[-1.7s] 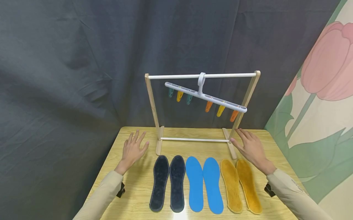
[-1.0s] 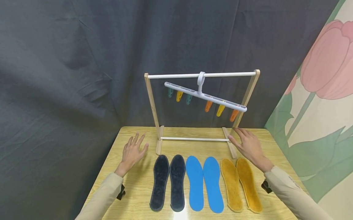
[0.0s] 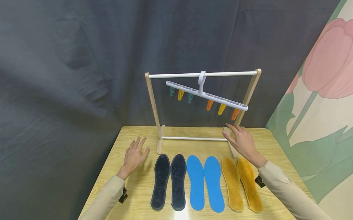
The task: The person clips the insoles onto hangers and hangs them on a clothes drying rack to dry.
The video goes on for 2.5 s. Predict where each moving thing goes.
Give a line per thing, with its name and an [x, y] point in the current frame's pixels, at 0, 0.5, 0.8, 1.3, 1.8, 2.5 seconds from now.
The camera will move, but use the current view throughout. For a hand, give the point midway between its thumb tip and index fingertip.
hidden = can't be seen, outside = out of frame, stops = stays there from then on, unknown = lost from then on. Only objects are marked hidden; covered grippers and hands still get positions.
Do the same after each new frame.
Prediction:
left hand: [151, 143] [152, 145] [153, 146] [153, 147] [154, 149] [157, 155]
right hand: [229, 129] [226, 128] [225, 126] [224, 124] stops

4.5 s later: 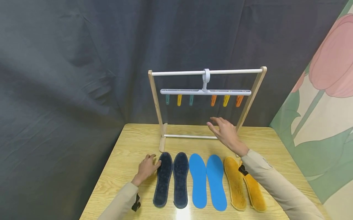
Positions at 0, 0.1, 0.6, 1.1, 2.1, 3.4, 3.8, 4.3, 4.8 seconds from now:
left hand: [162, 159] [162, 159] [162, 161] [162, 164] [162, 166] [163, 167] stops
right hand: [213, 122] [212, 122] [209, 122] [205, 122] [196, 122] [184, 120] [180, 119] [178, 115] [175, 113]

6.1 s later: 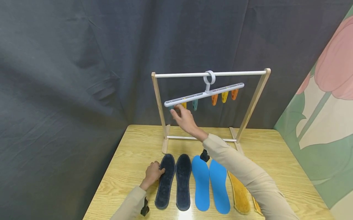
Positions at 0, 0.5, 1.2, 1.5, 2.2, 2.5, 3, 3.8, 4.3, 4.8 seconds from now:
dark navy fleece insole: [165, 181] [165, 181] [165, 181] [165, 181] [165, 181] [166, 180] [162, 179] [162, 178] [162, 173] [163, 168]
left hand: [166, 168] [166, 168] [166, 168] [166, 167] [166, 167] [167, 167] [163, 165] [163, 161] [163, 157] [165, 153]

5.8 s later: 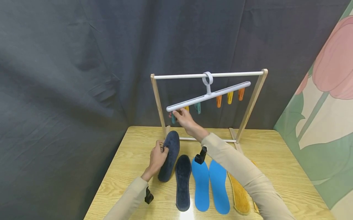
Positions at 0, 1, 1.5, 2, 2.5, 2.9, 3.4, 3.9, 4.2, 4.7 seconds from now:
dark navy fleece insole: [169, 156] [172, 149] [173, 147] stops
left hand: [170, 145] [170, 140] [170, 137] stops

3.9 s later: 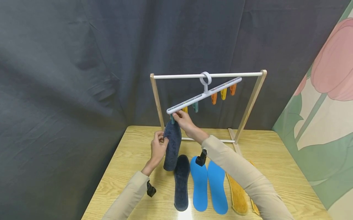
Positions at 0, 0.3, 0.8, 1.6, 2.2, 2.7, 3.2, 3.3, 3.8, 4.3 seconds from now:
dark navy fleece insole: [172, 145] [172, 145] [171, 146] [170, 144] [170, 143] [171, 141] [174, 136] stops
left hand: [170, 136] [169, 136] [169, 136] [168, 136] [168, 135] [168, 134] [167, 136] [167, 137] [169, 142] [173, 149]
right hand: [177, 113] [178, 113] [178, 115] [180, 118] [182, 122] [183, 123] [185, 122] [185, 123] stops

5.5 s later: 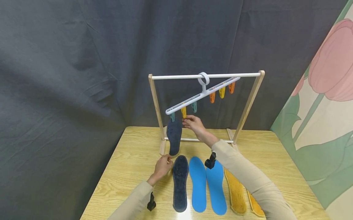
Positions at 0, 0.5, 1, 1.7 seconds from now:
left hand: [176, 160] [177, 163] [179, 165] [179, 167]

